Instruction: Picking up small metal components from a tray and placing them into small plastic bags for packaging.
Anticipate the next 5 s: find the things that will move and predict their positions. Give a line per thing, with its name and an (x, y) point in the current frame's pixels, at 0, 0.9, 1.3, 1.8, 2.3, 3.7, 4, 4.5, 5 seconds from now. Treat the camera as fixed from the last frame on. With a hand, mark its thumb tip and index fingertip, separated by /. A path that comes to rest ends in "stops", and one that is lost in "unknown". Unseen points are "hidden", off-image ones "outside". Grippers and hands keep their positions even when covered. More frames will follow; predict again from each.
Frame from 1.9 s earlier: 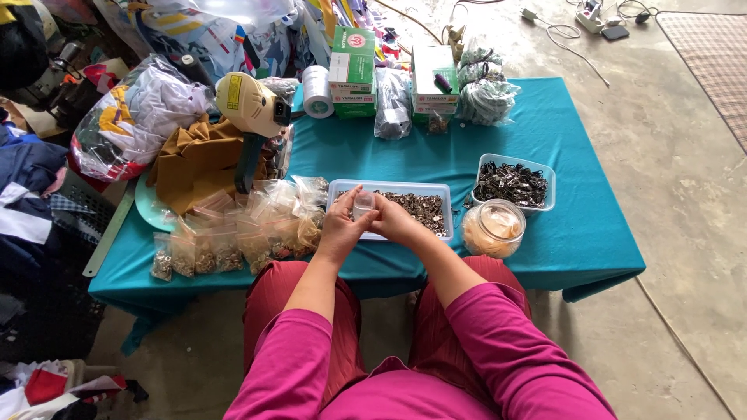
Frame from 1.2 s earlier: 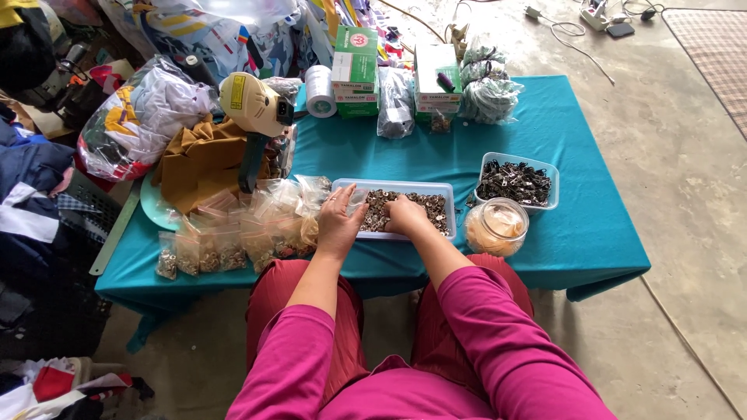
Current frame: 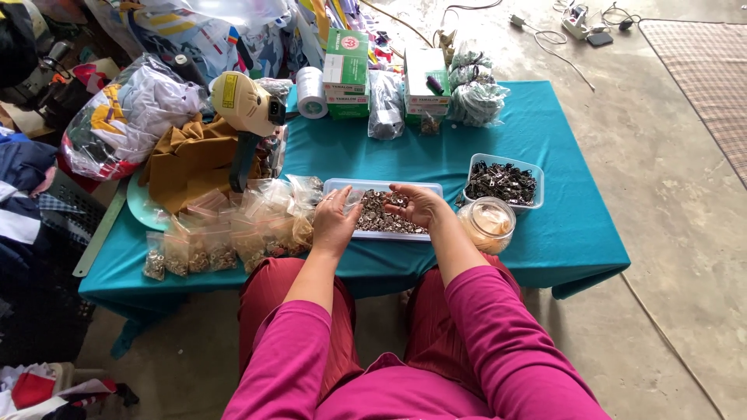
small clear zip bag: (351, 202) (366, 208) stops
handful of small metal parts: (398, 202) (388, 196) stops
left hand: (361, 208)/(351, 187) (370, 216)/(364, 195) stops
right hand: (394, 188)/(391, 184) (386, 197)/(380, 183) (383, 196)/(377, 185) (382, 201)/(376, 188) stops

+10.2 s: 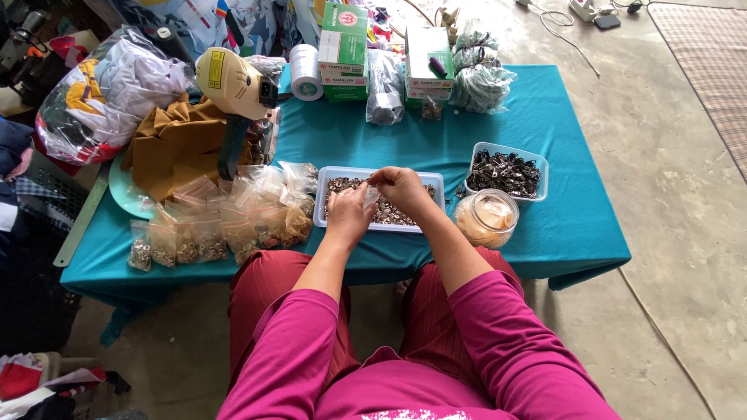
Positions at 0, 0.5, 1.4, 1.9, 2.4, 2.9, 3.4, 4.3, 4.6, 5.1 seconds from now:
small clear zip bag: (370, 197) (359, 190) (362, 221) (368, 228) (366, 237) (374, 245) (253, 245) (208, 244) (202, 242) (202, 242)
left hand: (375, 205)/(365, 183) (357, 180)/(352, 165) (344, 197)/(352, 185) (340, 204)/(351, 194) (341, 216)/(352, 206) (361, 231)/(366, 218) (266, 226)/(270, 218) (219, 264)/(172, 249) (226, 264)/(227, 257) (229, 258)/(225, 245)
right hand: (379, 188)/(368, 182) (458, 175)/(451, 168) (372, 220)/(373, 215) (386, 220)/(381, 223) (379, 231)/(376, 231) (379, 235)/(377, 237) (383, 247)/(380, 241) (385, 247)/(380, 246) (382, 254)/(377, 251) (507, 204)/(502, 197)

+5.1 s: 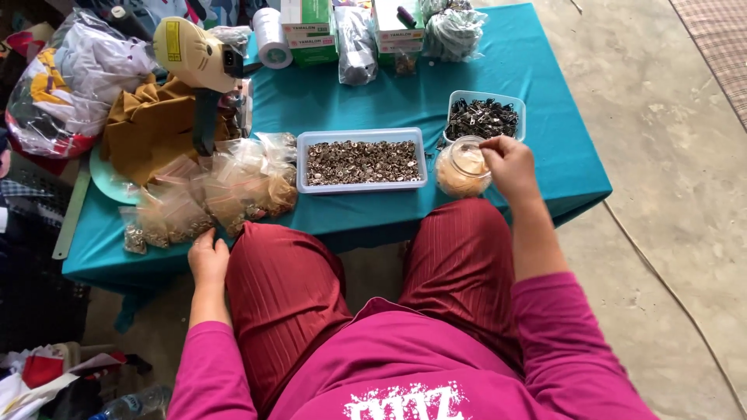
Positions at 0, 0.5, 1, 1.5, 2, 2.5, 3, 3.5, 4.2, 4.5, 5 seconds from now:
small clear zip bag: hidden (464, 163) (375, 148) (344, 196) (344, 196) (347, 190) (353, 201) (358, 201) (317, 149) (325, 147) (338, 154)
left hand: (220, 238)/(214, 226) (212, 231)/(209, 220) (343, 185)/(353, 182) (335, 181)/(342, 176) (349, 180)/(349, 182) (350, 160)/(363, 175) (362, 182)/(369, 188) (367, 190)/(370, 182) (333, 149)/(320, 133) (342, 151)/(324, 133) (351, 161)/(336, 141)
right hand: (481, 153)/(475, 146) (468, 153)/(468, 150) (394, 165)/(386, 166) (367, 201)/(350, 199) (355, 185)/(348, 179) (362, 176)/(356, 174) (358, 168)/(362, 205) (356, 169)/(362, 195) (365, 181)/(370, 158) (367, 185)/(364, 166) (368, 167)/(364, 158)

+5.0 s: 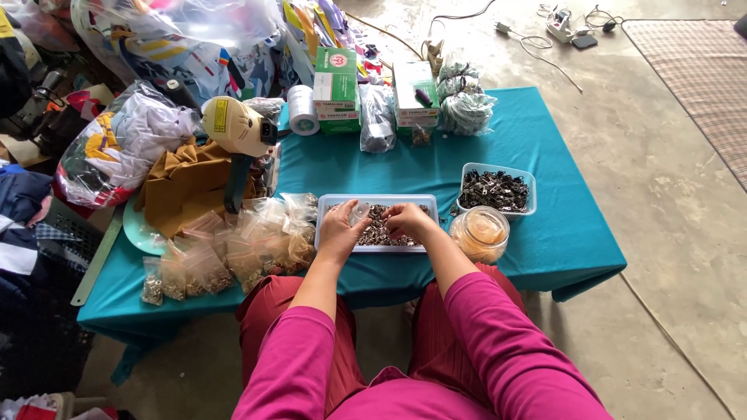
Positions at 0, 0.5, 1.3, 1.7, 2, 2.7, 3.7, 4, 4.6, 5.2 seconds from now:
left hand: (371, 221)/(358, 201) (369, 221)/(354, 202) (371, 225)/(359, 207) (373, 226)/(361, 209) (373, 227)/(362, 209) (374, 227)/(365, 213) stops
right hand: (385, 226)/(381, 218) (383, 240)/(380, 231) (388, 214)/(387, 203) (384, 211)/(383, 198) (387, 214)/(384, 196) (381, 216)/(377, 200) (377, 217)/(371, 202) stops

